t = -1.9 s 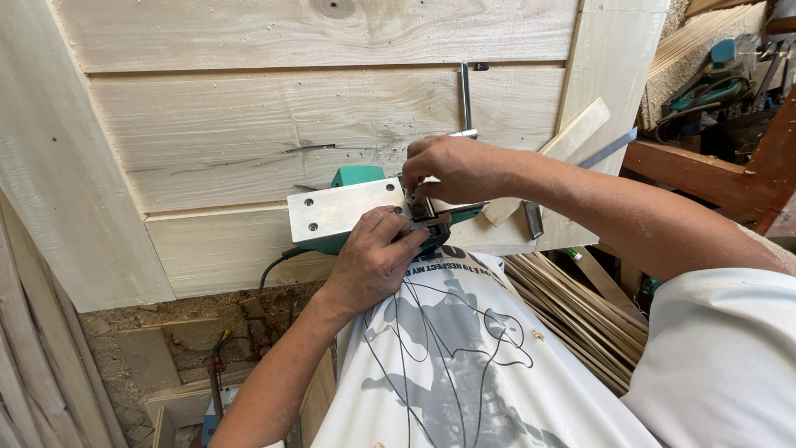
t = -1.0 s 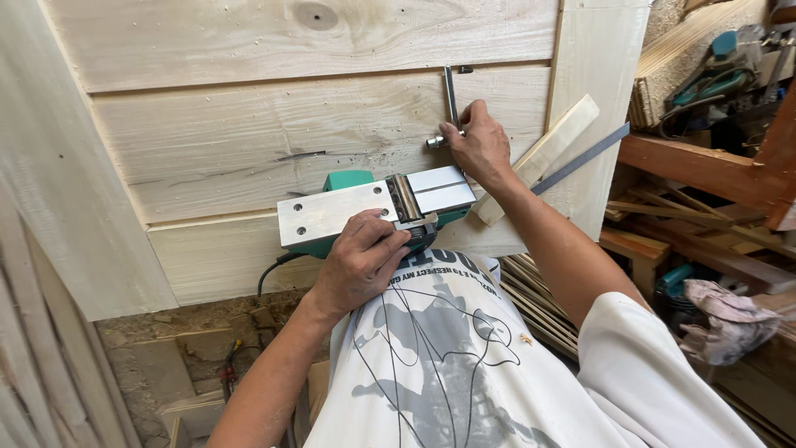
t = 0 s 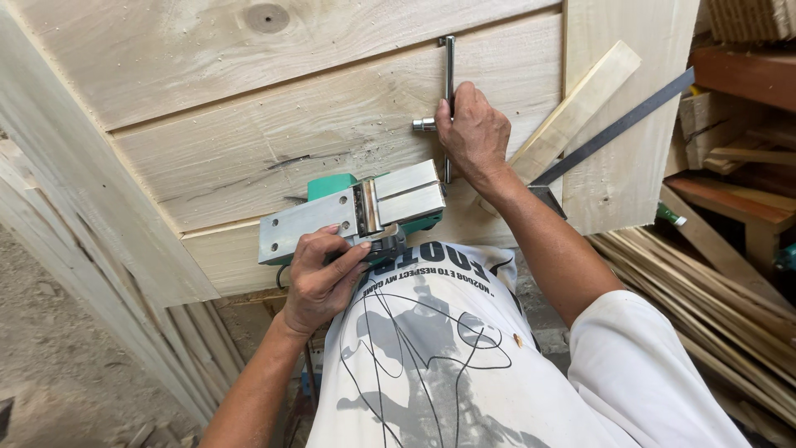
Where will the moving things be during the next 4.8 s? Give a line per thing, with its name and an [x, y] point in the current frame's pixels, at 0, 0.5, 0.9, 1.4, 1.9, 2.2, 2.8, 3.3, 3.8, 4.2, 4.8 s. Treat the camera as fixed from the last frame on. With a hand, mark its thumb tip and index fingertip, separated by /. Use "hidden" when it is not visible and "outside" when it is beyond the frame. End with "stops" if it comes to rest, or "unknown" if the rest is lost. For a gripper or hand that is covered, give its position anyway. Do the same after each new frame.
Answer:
green electric hand planer: [351, 215] [349, 212] [344, 209] [340, 207] [333, 208] [334, 210] [337, 211] [339, 214] [346, 207] [339, 209] [339, 209]
chrome sliding T-handle wrench: [448, 116] [467, 88] [373, 120] [320, 172] [322, 189] [329, 189] [309, 148] [319, 167] [408, 85] [337, 147] [308, 157]
small chrome socket: [423, 126] [416, 113] [305, 174] [257, 208] [254, 202] [252, 199] [248, 191] [269, 205] [339, 127] [312, 181] [284, 194]
left hand: [364, 263]/[371, 246] [360, 259]/[376, 237] [353, 254]/[365, 233] [352, 252]/[368, 233] [345, 252]/[361, 230] [345, 253]/[364, 231] [352, 256]/[367, 236] [350, 259]/[367, 240] [359, 257]/[355, 224] [355, 254]/[355, 223] [355, 251]/[360, 218]
right hand: [442, 104]/[458, 108] [465, 76]/[476, 86] [383, 131]/[389, 118] [340, 189]/[341, 168] [344, 198]/[340, 177] [352, 197]/[347, 180] [338, 164]/[331, 155] [343, 169]/[340, 162] [405, 77]/[413, 83] [349, 161]/[354, 147] [332, 173]/[340, 162]

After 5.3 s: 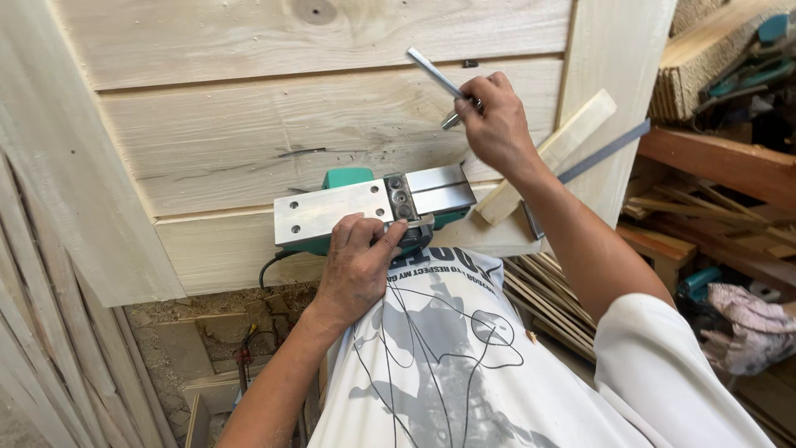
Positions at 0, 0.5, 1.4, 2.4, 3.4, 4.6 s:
green electric hand planer: [372, 208] [370, 207] [372, 206] [354, 204] stops
chrome sliding T-handle wrench: [466, 101] [481, 109] [490, 110] [452, 172] [454, 258] [508, 92]
small chrome socket: [450, 121] [459, 130] [467, 131] [426, 193] hidden [405, 236]
left hand: [396, 251]/[406, 224] [394, 251]/[407, 234] [405, 256]/[408, 233] [413, 204]/[412, 209] [453, 297]/[437, 264] [405, 247]/[382, 187]
right hand: [459, 100]/[462, 104] [474, 114]/[477, 114] [465, 128]/[489, 99] [442, 202]/[423, 175] [442, 272]/[433, 246] [417, 249]/[393, 219]

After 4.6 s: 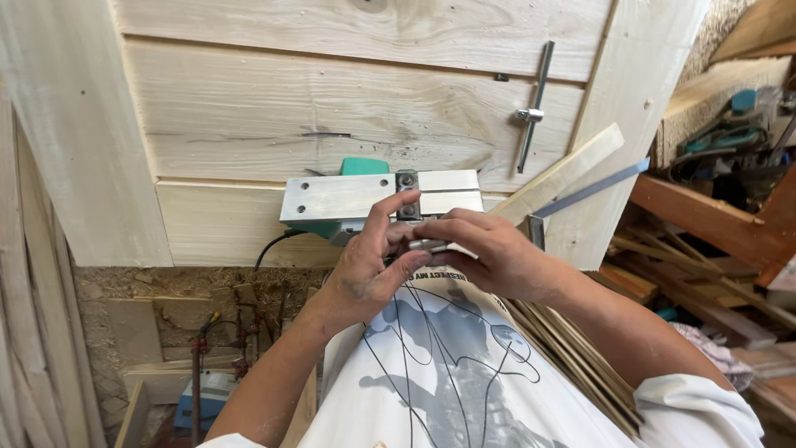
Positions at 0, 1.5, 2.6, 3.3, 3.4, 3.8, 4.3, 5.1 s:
left hand: [424, 257]/[410, 193] [393, 257]/[413, 241] [397, 259]/[413, 247] [398, 264]/[419, 249] [398, 264]/[419, 249] [401, 264]/[418, 248] [400, 265]/[415, 247] [396, 263]/[413, 242]
right hand: [434, 260]/[416, 227] [401, 222]/[421, 210] [414, 232]/[432, 217] [414, 238]/[413, 226] [412, 238]/[412, 227] [399, 211]/[404, 198] [423, 180]/[408, 183] [421, 190]/[422, 178]

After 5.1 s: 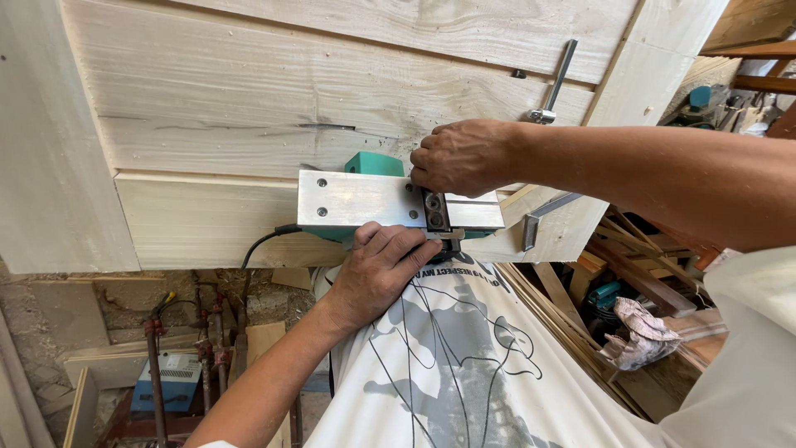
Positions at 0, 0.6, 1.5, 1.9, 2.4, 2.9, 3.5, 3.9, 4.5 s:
green electric hand planer: [396, 202] [387, 200] [380, 198] [387, 199] [389, 196] [387, 199] [403, 208] stops
left hand: [418, 264]/[438, 243] [413, 266]/[433, 241] [413, 264]/[428, 239] [414, 265]/[432, 236] [414, 266]/[432, 242] [418, 263]/[435, 238] [430, 276]/[449, 256] [429, 269]/[445, 249] [429, 267]/[447, 247]
right hand: [434, 183]/[433, 170] [407, 175]/[441, 178] [407, 184]/[430, 172] [415, 178]/[436, 173] [420, 193]/[427, 184] [404, 144]/[446, 183] [432, 209]/[447, 178] [419, 161]/[468, 183] [448, 181]/[424, 182]

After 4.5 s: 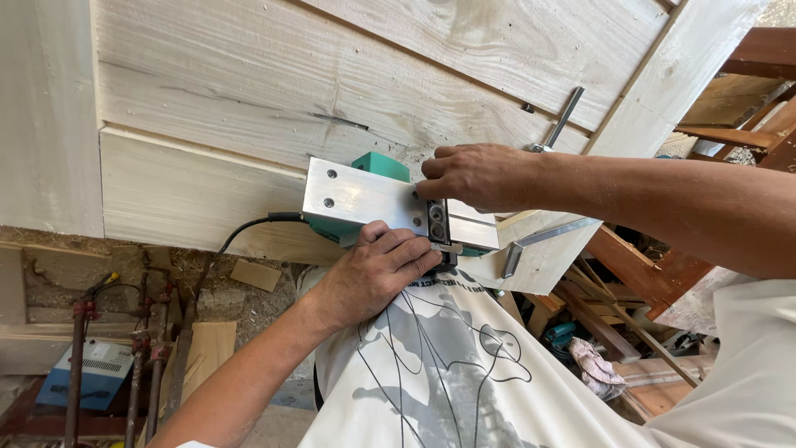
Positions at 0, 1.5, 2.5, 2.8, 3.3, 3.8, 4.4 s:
green electric hand planer: [398, 209] [396, 209] [378, 247] [388, 251] [385, 223] stops
small chrome socket: hidden hidden hidden hidden [478, 165] [495, 173] [495, 173]
left hand: [417, 274]/[437, 257] [417, 273]/[434, 258] [387, 299]/[406, 290] [384, 290]/[404, 283] [398, 289]/[410, 264] [403, 286]/[418, 264] [408, 292]/[420, 269]
right hand: [445, 195]/[422, 193] [414, 212]/[455, 237] [411, 259]/[406, 246] [422, 198]/[417, 186] [472, 166]/[475, 156] [421, 238]/[420, 233] [420, 245]/[414, 239]

